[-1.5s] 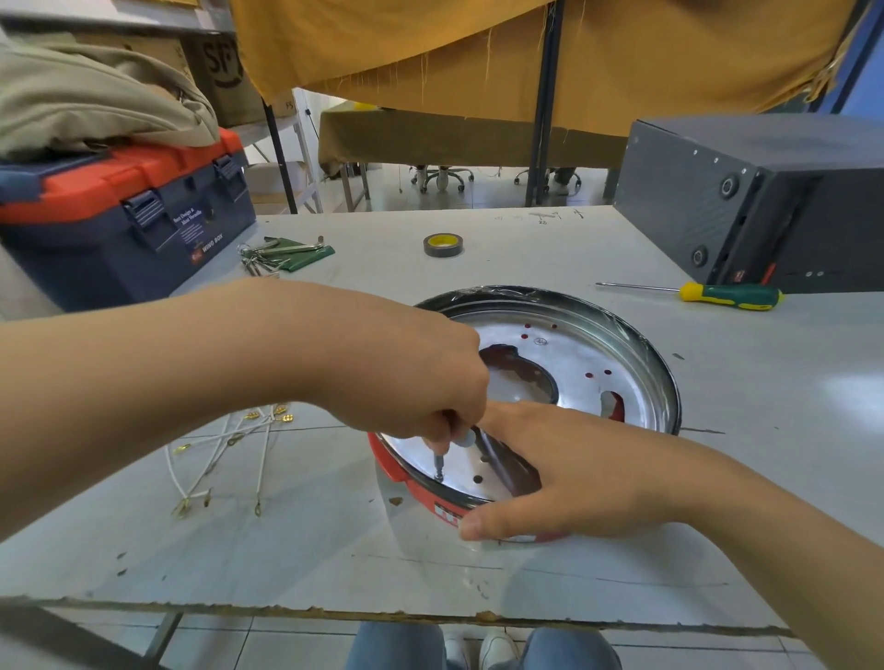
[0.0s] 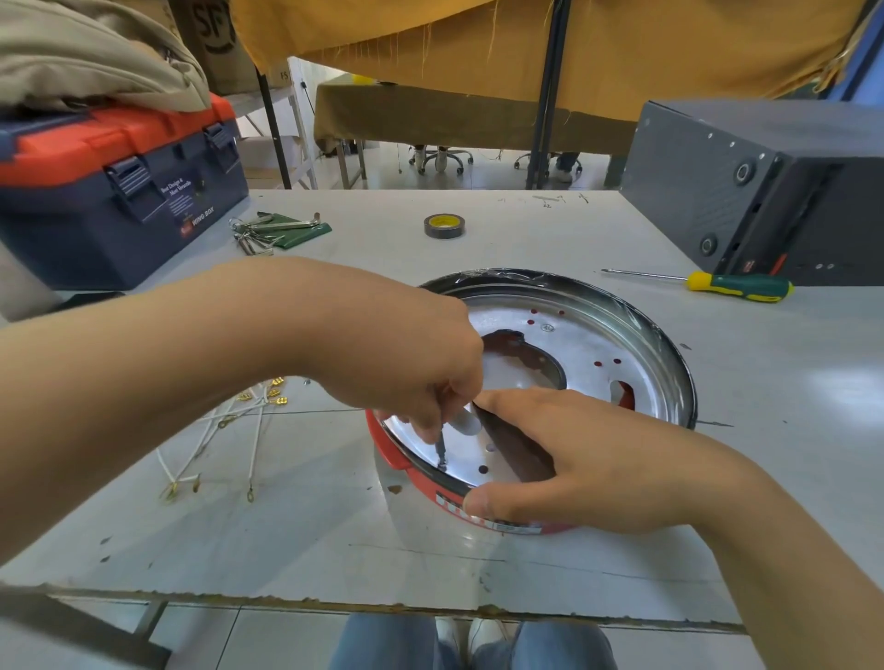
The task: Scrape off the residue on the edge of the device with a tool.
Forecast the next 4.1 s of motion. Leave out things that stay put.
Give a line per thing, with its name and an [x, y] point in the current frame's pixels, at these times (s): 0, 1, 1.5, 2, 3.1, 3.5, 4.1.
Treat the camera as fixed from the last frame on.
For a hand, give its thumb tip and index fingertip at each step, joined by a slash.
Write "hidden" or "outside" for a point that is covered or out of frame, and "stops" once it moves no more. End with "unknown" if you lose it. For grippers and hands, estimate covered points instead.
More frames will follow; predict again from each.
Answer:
left hand: [443, 429]/[424, 417] [462, 423]/[435, 416] [471, 424]/[429, 414] [463, 420]/[423, 398] [458, 437]/[459, 427] unknown

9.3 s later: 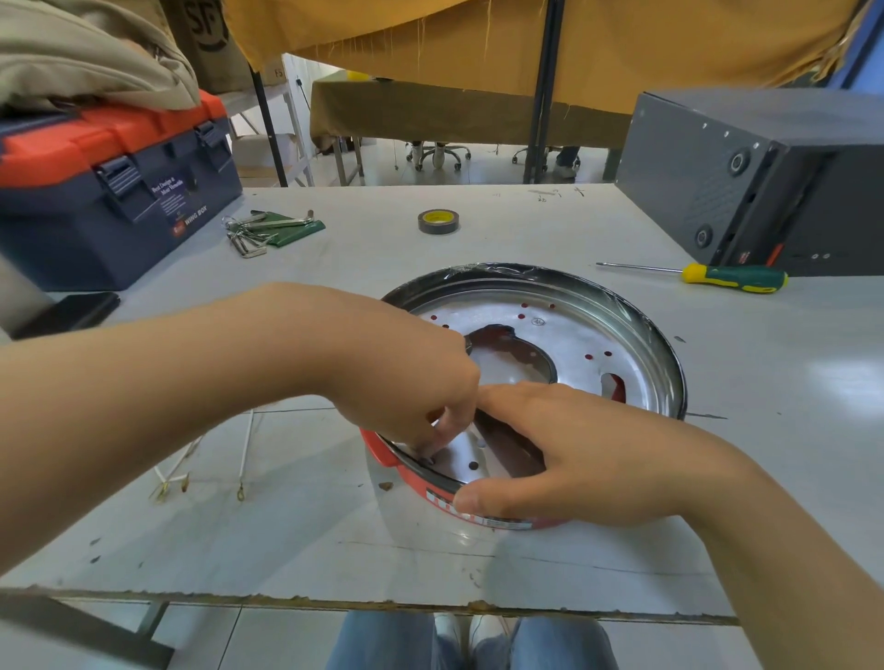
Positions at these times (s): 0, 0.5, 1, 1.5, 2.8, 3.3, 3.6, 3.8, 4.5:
slim gray screwdriver: hidden hidden [415, 368] hidden hidden [261, 330] [273, 381] [316, 401] [325, 406]
tiny metal screw: hidden hidden hidden [461, 332] [293, 370] [294, 373] hidden hidden hidden
right hand: [441, 494]/[469, 444] [441, 497]/[461, 438] [471, 432]/[454, 390] [461, 322]/[469, 335] [402, 431]/[389, 386] [411, 426]/[390, 377] [410, 423]/[393, 378] [410, 421]/[394, 386] [504, 342]/[491, 341]

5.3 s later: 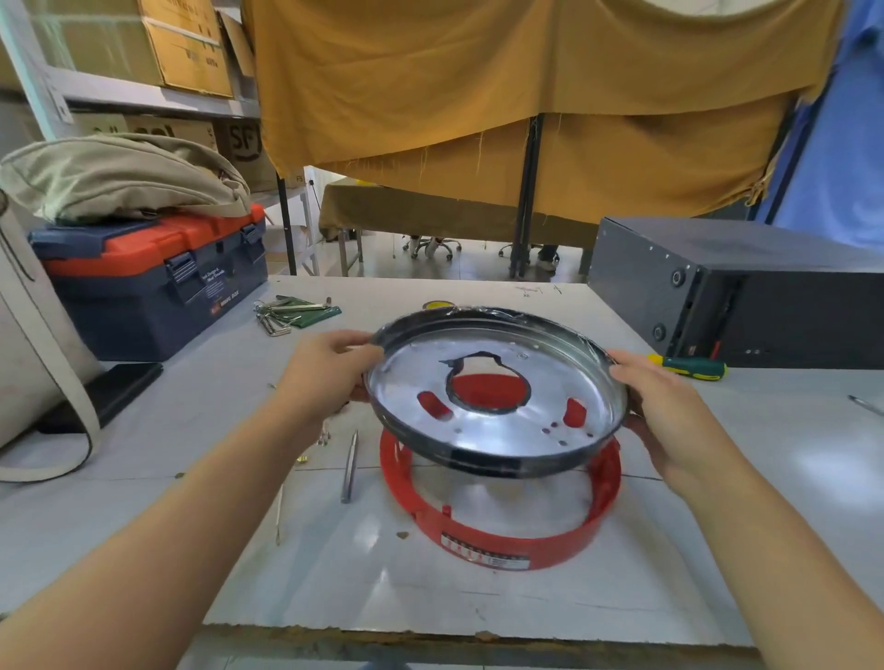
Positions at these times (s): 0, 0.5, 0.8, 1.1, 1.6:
round metal plate with black rim: [493, 390] [488, 337] [489, 335] [479, 345] [480, 355]
red plastic ring housing: [500, 479] [500, 479] [500, 479] [501, 461] [494, 474]
left hand: [378, 351]/[390, 344] [371, 316]/[395, 338] [423, 342]/[416, 349] [425, 392]/[441, 391] [434, 395]/[448, 394]
right hand: [606, 372]/[585, 353] [581, 322]/[577, 321] [568, 336]/[567, 336] [552, 341]/[551, 340] [550, 372]/[539, 364]

